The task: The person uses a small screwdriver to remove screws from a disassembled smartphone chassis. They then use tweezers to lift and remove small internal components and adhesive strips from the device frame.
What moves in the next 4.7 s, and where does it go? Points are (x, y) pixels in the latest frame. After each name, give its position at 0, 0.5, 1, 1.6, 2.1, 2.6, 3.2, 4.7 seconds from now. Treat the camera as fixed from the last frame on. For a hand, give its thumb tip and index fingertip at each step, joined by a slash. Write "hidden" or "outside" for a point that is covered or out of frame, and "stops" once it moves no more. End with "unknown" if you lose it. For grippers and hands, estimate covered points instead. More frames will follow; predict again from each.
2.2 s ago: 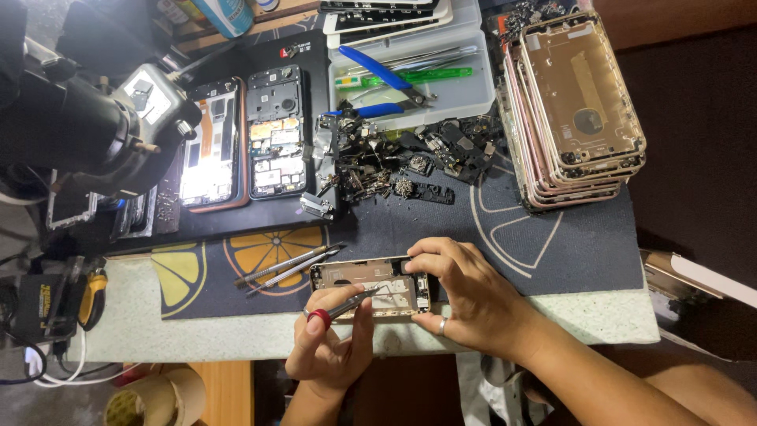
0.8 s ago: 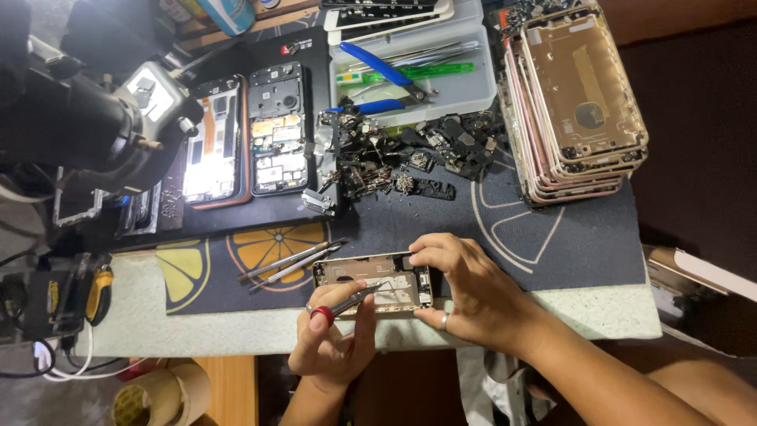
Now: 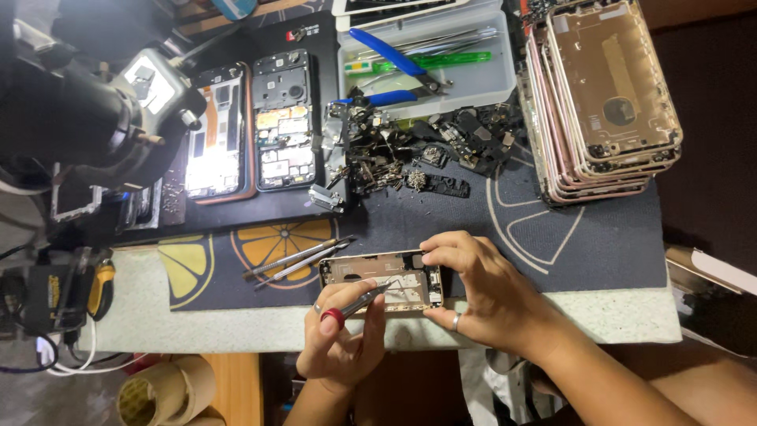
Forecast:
red-capped precision screwdriver: (360, 303) (360, 304) (364, 317) (358, 305) (371, 302) (375, 295) (384, 282) (405, 256)
left hand: (379, 294)/(329, 315) (380, 295)/(333, 318) (383, 305)/(337, 336) (378, 299)/(341, 303) (391, 301)/(362, 308) (390, 293)/(354, 304) (397, 283)/(363, 280) (404, 262)/(395, 249)
right hand: (430, 316)/(431, 256) (432, 313)/(437, 257) (430, 315)/(436, 254) (416, 319)/(427, 242) (419, 321)/(426, 241) (427, 322)/(413, 235) (430, 314)/(413, 229) (432, 314)/(419, 226)

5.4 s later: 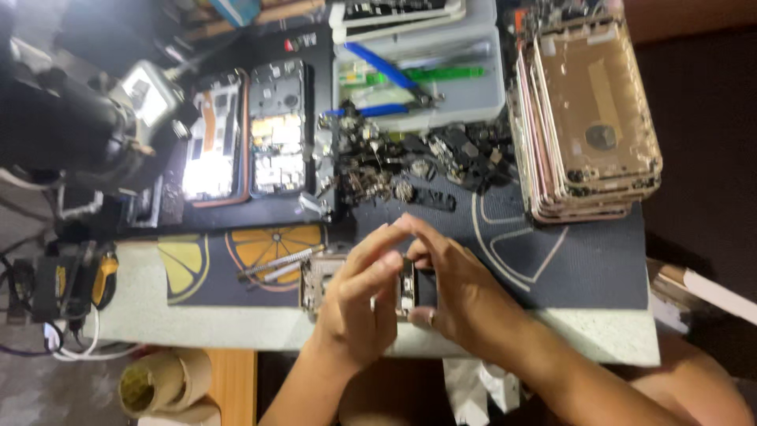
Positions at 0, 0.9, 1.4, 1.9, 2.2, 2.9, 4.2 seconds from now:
red-capped precision screwdriver: hidden (402, 264) (396, 261) (389, 244) (392, 253) (394, 251) (371, 252)
small gold smartphone chassis: (358, 288) (364, 296) (360, 294) (353, 278) (346, 280) (351, 277) (338, 276)
left hand: (394, 269)/(386, 262) (412, 263)/(393, 258) (413, 265)/(395, 260) (389, 252)/(375, 241) (405, 257)/(387, 245) (394, 257)/(386, 245) (389, 248)/(355, 239)

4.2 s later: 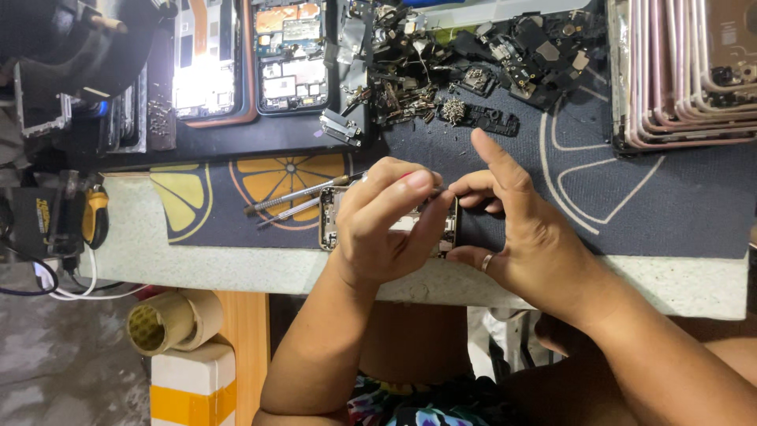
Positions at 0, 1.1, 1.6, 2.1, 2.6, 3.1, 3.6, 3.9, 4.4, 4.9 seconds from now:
red-capped precision screwdriver: (431, 191) (416, 199) (379, 209) (374, 208) (393, 209) stops
left hand: (447, 186)/(417, 172) (439, 204)/(383, 188) (408, 203)/(323, 217) (407, 201)/(321, 218) (417, 207)/(337, 215) stops
right hand: (450, 262)/(480, 141) (465, 218)/(487, 147) (467, 120)/(470, 50) (442, 192)/(453, 156) (463, 206)/(458, 183) (459, 201)/(464, 186) (463, 198)/(467, 194) stops

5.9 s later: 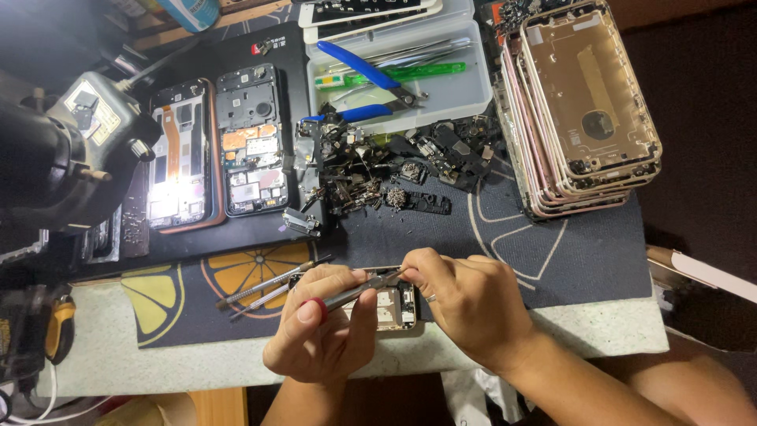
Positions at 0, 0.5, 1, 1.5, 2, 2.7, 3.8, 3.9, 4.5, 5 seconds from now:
red-capped precision screwdriver: (348, 295) (350, 297) (352, 296) (351, 297) (354, 297) (353, 299) (296, 314) (325, 335) (277, 337) (302, 345)
small gold smartphone chassis: (356, 299) (357, 300) (358, 300) (357, 299) (357, 297) (358, 301) (360, 302) (359, 304) (361, 315) (362, 322)
left hand: (372, 291)/(305, 301) (371, 291)/(306, 304) (372, 291)/(311, 302) (371, 290)/(310, 300) (372, 292)/(314, 309) (372, 292)/(313, 306) (322, 307)/(234, 341) (338, 326)/(276, 360) (296, 331)/(232, 343) (318, 344)/(260, 363)
right hand: (411, 271)/(414, 268) (409, 273)/(413, 267) (410, 272)/(415, 267) (411, 271)/(416, 267) (411, 269)/(416, 265) (411, 271)/(416, 267) (400, 288)/(391, 260) (401, 283)/(394, 262) (408, 285)/(399, 276) (393, 299)/(386, 285)

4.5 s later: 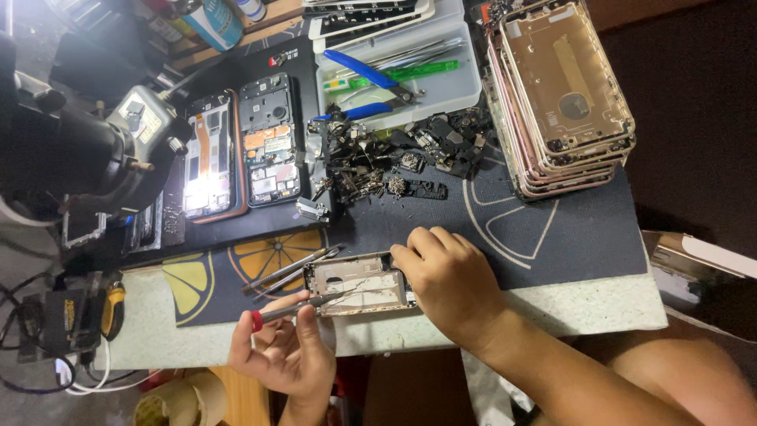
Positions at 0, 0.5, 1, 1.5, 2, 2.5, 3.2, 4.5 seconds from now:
red-capped precision screwdriver: (290, 310) (310, 316) (312, 321) (312, 321) (316, 318) (319, 326) (301, 324) (310, 332)
small gold smartphone chassis: (361, 285) (361, 289) (360, 293) (360, 291) (362, 289) (366, 290) (377, 282) (369, 282)
left hand: (307, 307)/(250, 312) (326, 317)/(272, 326) (325, 318)/(271, 330) (326, 320)/(273, 331) (330, 316)/(279, 334) (340, 309)/(283, 336) (324, 315)/(260, 330) (334, 323)/(272, 351)
right hand: (408, 264)/(400, 255) (392, 274)/(385, 262) (393, 265)/(394, 265) (390, 264)/(389, 262) (392, 273)/(385, 253) (411, 319)/(401, 240) (418, 311)/(409, 245) (406, 313)/(402, 246)

